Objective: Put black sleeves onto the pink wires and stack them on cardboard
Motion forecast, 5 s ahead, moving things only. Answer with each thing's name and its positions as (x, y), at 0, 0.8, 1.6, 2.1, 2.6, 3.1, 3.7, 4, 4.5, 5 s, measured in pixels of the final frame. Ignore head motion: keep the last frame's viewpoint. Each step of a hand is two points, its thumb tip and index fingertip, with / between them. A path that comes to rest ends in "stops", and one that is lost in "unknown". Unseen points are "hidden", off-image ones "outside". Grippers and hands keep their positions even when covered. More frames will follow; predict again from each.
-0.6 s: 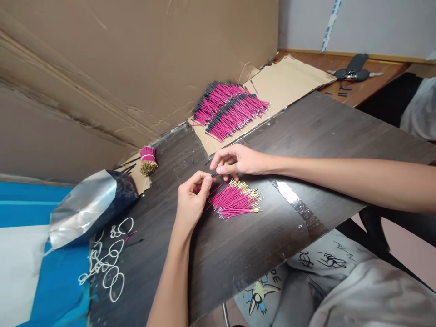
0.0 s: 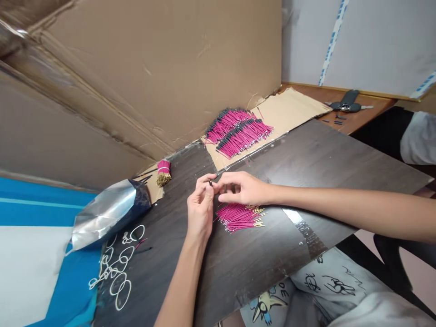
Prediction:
pink wire with brass terminal: (214, 185) (207, 184) (260, 127) hidden hidden hidden hidden hidden hidden hidden
short black sleeve: (211, 183) (195, 178) hidden hidden hidden hidden hidden hidden hidden hidden
left hand: (212, 185)/(218, 189) (199, 181)/(203, 178) (225, 193)/(229, 194) (215, 190)/(218, 191) (207, 192)/(210, 188) (212, 180)/(211, 174) (221, 183)/(222, 181) (222, 182)/(223, 184) (220, 182)/(222, 185) (235, 193)/(234, 191)
right hand: (220, 198)/(219, 195) (218, 194)/(220, 196) (261, 132)/(259, 135) (255, 134)/(257, 137) (237, 163)/(238, 164) (237, 166)/(239, 168) (237, 165)/(239, 168) (235, 168)/(237, 171) (228, 181)/(226, 180) (235, 168)/(235, 169)

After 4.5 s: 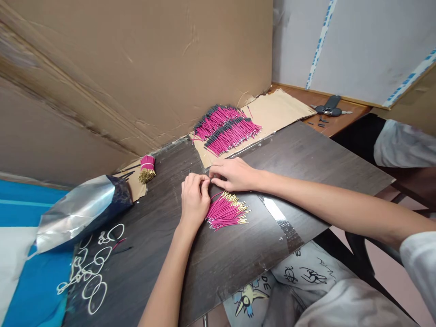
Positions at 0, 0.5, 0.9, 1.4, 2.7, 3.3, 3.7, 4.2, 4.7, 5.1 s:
left hand: (206, 181)/(208, 184) (221, 192)/(220, 190) (224, 196)/(223, 202) (215, 187)/(214, 194) (211, 188)/(213, 190) (212, 189)/(212, 194) stops
right hand: (214, 180)/(213, 179) (222, 168)/(221, 168) (223, 166)/(223, 166) (220, 173)/(220, 173) (220, 180)/(221, 181) (218, 180)/(219, 183) stops

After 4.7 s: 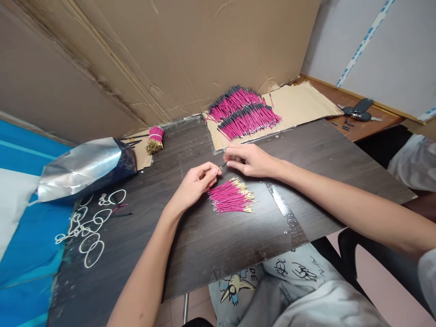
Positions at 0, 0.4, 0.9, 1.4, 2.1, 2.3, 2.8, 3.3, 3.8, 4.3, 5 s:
right hand: (230, 165)/(230, 166) (230, 164)/(229, 167) (230, 163)/(228, 165) (229, 167)/(230, 167) (226, 167)/(226, 168) (226, 167)/(225, 169) (223, 166)/(221, 169) (224, 168)/(227, 174) (226, 168)/(225, 172) (221, 168)/(226, 172) (224, 166)/(224, 169)

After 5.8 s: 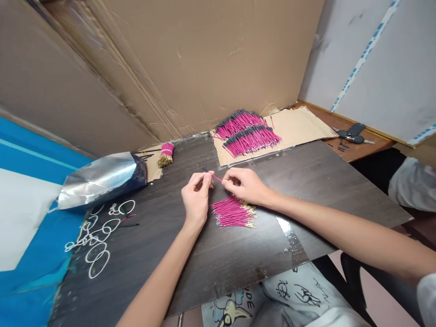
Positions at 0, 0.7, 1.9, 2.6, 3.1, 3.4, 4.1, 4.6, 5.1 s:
pink wire with brass terminal: (217, 178) (212, 176) (263, 138) hidden hidden hidden hidden hidden hidden
left hand: (211, 174)/(215, 177) (204, 173)/(207, 171) (209, 177)/(211, 170) (212, 177)/(216, 173) (221, 179)/(215, 175) (225, 180)/(214, 176) (235, 201)/(233, 205) (227, 188)/(226, 193) (227, 187)/(224, 192)
right hand: (224, 184)/(226, 188) (222, 180)/(223, 184) (262, 135)/(266, 144) (253, 142)/(254, 151) (226, 183)/(225, 183) (224, 185)/(226, 183) (241, 162)/(243, 164) (231, 180)/(235, 180) (229, 179)/(234, 179)

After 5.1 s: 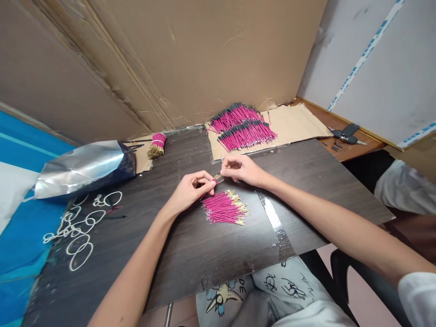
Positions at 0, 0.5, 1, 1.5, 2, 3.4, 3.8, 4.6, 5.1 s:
pink wire with brass terminal: (215, 177) (216, 179) (216, 178) (218, 181) (219, 182) (217, 165) (216, 168) (220, 163) (220, 164)
left hand: (219, 182)/(215, 187) (218, 183)/(215, 190) (218, 182)/(215, 189) (218, 182)/(216, 187) (218, 181)/(216, 188) (214, 176)/(213, 184) (212, 173)/(211, 182) (219, 177)/(220, 186) (220, 177)/(221, 184)
right hand: (221, 174)/(226, 174) (222, 177)/(225, 178) (221, 177)/(225, 179) (223, 179)/(225, 182) (222, 182)/(224, 183) (229, 161)/(232, 165) (222, 164)/(222, 166) (216, 173)/(219, 174) (219, 170)/(219, 172)

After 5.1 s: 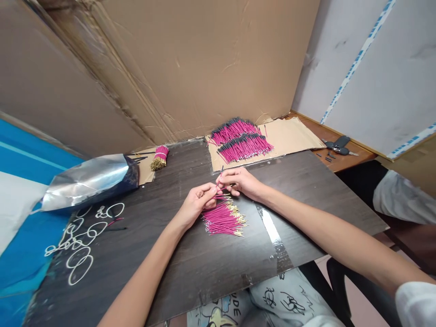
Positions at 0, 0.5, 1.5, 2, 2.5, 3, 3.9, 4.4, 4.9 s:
pink wire with brass terminal: (220, 177) (222, 170) (266, 142) (266, 144) hidden hidden hidden hidden hidden
small bunch of pink wires: (219, 195) (219, 195) (219, 194) (219, 194) (217, 189) (212, 185) (213, 183) (216, 184) (215, 187)
left hand: (220, 189)/(221, 195) (217, 188)/(220, 195) (217, 189)/(221, 193) (217, 189)/(222, 194) (215, 186)/(220, 189) (211, 184)/(214, 183) (212, 186)/(214, 191) (214, 189)/(216, 190) (215, 189)/(216, 194)
right hand: (219, 182)/(219, 184) (217, 183)/(219, 180) (248, 148)/(247, 147) (251, 154)/(243, 147) (229, 168)/(226, 171) (219, 183)/(226, 190) (221, 178)/(218, 179) (219, 180)/(220, 181) (218, 186)/(220, 186)

